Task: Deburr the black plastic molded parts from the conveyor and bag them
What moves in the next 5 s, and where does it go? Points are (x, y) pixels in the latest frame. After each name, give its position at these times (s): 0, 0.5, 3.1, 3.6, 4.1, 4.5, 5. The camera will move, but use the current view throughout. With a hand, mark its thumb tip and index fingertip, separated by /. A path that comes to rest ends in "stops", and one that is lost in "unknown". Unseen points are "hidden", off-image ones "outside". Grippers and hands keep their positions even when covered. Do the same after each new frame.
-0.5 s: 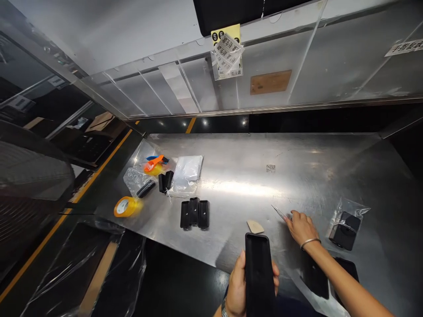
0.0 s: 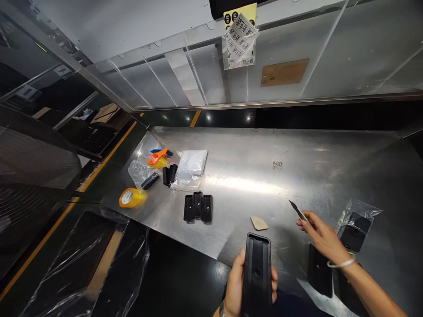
black plastic molded tray: (257, 276) (269, 290) (277, 309) (280, 313) (282, 316) stops
white utility knife: (305, 219) (354, 286) outside outside outside outside outside
left hand: (244, 244)/(274, 260) (251, 253)/(281, 286) (262, 264)/(297, 296) (266, 264)/(301, 309) (267, 269)/outside (269, 269)/outside (270, 271)/outside
right hand: (300, 219)/(297, 216) (311, 267)/(327, 282) outside/(306, 298) unknown

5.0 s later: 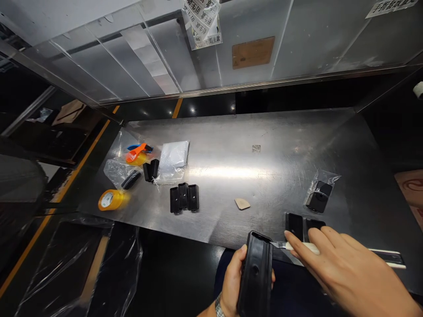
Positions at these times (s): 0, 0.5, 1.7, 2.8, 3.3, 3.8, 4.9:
black plastic molded tray: (256, 275) (256, 273) (253, 245) (255, 247) (256, 248) (255, 249) (250, 244)
white utility knife: (336, 252) (337, 251) (302, 252) (291, 249) (293, 252) (292, 254) (281, 266)
left hand: (246, 239)/(272, 275) (246, 239)/(272, 276) (258, 265)/(241, 240) (258, 261)/(253, 254) (258, 262)/(252, 254) (260, 262)/(250, 253) (254, 259)/(245, 249)
right hand: (321, 253)/(289, 235) (319, 253)/(289, 235) (298, 252)/(307, 266) (284, 244)/(292, 262) (286, 246)/(295, 266) (288, 251)/(296, 269) (275, 261)/(283, 278)

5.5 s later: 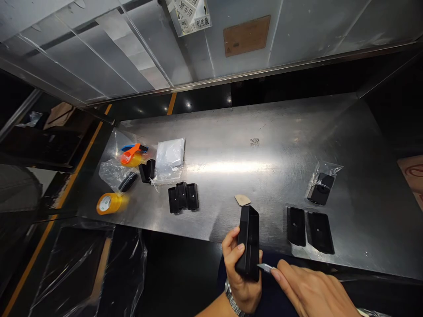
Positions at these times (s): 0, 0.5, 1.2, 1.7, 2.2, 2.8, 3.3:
black plastic molded tray: (249, 243) (246, 239) (255, 237) (258, 239) (262, 250) (263, 256) (258, 257)
white utility knife: (283, 275) (284, 271) (299, 244) (308, 239) (305, 240) (286, 247) (269, 243)
left hand: (254, 255)/(243, 247) (254, 250)/(236, 236) (254, 249)/(242, 232) (253, 253)/(244, 231) (259, 280)/(244, 237) (272, 284)/(257, 239) (274, 279)/(257, 241)
right hand: (277, 272)/(284, 285) (279, 265)/(288, 290) (293, 250)/(292, 256) (289, 239)/(284, 219) (287, 243)/(280, 223) (272, 243)/(266, 239) (261, 241)/(266, 252)

